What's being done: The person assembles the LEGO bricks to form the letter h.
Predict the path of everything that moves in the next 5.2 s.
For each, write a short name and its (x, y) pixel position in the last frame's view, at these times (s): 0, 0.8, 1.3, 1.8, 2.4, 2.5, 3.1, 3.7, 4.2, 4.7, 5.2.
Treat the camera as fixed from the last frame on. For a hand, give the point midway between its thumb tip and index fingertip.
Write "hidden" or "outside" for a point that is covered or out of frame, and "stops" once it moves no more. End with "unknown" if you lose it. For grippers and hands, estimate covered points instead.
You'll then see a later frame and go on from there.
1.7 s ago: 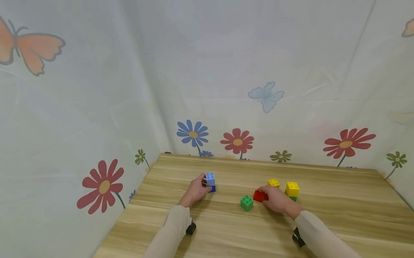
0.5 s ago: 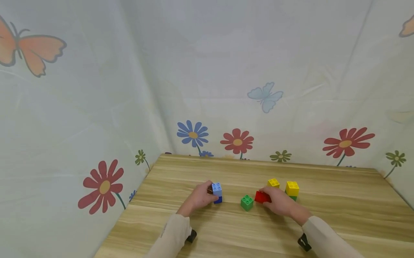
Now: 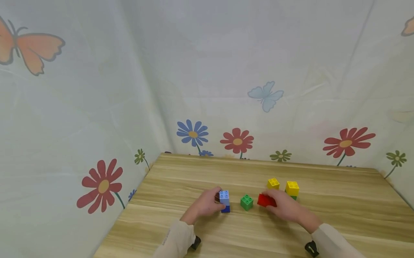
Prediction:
light blue and dark blue brick stack: (224, 201) (236, 214) (243, 218) (246, 218) (249, 221) (249, 222) stops
flat red brick: (266, 201) (268, 206) (265, 208) (262, 209) (258, 210) stops
left hand: (221, 200) (232, 212) (238, 216) (243, 216) (244, 220) stops
right hand: (258, 199) (259, 204) (256, 205) (252, 207) (248, 209) (247, 209) stops

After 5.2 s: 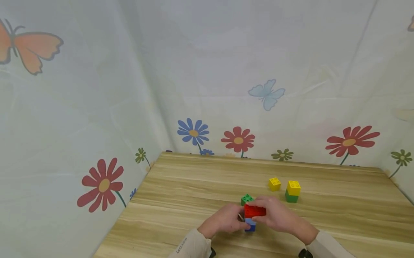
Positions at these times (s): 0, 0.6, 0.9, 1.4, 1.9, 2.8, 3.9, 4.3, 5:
right hand: (243, 210) (244, 209) (244, 209) (244, 209) (244, 209) (245, 210) (245, 210) (252, 209) (280, 195)

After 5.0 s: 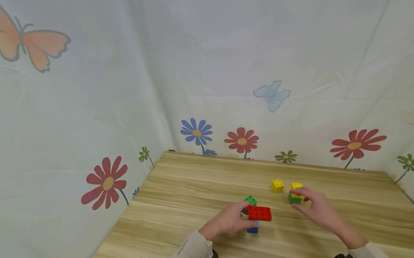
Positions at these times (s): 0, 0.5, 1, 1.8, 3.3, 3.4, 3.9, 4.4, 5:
yellow and green brick stack: (296, 193) (296, 193) (296, 193) (296, 194) (286, 210) (284, 212) (278, 219) (275, 221) (273, 221)
left hand: (252, 215) (254, 213) (256, 213) (256, 214) (262, 212) stops
right hand: (284, 197) (293, 188) (290, 186) (287, 189) (276, 205) (274, 207) (268, 213) (264, 215) (262, 215)

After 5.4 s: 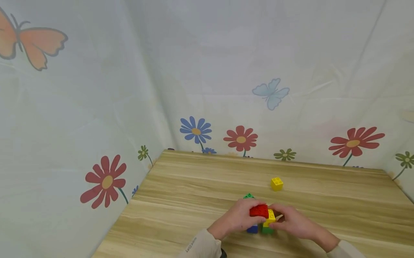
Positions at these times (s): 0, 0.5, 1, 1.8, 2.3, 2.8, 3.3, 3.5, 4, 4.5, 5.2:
left hand: (261, 209) (258, 209) (258, 210) (259, 209) (259, 211) (259, 211) (259, 211) (259, 211) (252, 210) (248, 212) (246, 212)
right hand: (259, 215) (256, 216) (256, 216) (257, 218) (257, 218) (257, 218) (256, 219) (256, 219) (259, 220) (261, 205) (247, 195)

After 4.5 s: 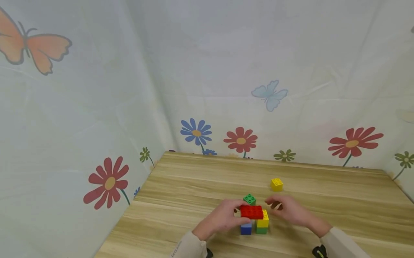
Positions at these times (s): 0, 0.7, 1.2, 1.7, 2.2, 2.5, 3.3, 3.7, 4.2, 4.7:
light blue and dark blue brick stack: (246, 227) (245, 227) (245, 227) (245, 227) (245, 227) (245, 226) (248, 219) (249, 216) stops
flat red brick: (252, 212) (251, 212) (251, 213) (251, 213) (250, 213) (251, 211) (253, 205) stops
yellow and green brick stack: (262, 223) (261, 223) (262, 223) (261, 223) (261, 223) (261, 222) (263, 215) stops
green square brick: (250, 199) (250, 199) (250, 199) (250, 200) (253, 199) (256, 196) (258, 188) (256, 190) (253, 193) (251, 191)
left hand: (247, 211) (246, 212) (245, 213) (246, 212) (245, 212) (244, 213) (247, 206) (248, 203) stops
right hand: (261, 205) (247, 196) (244, 197) (243, 197) (246, 196) (250, 194) (251, 185) (249, 187) (246, 190) (244, 190)

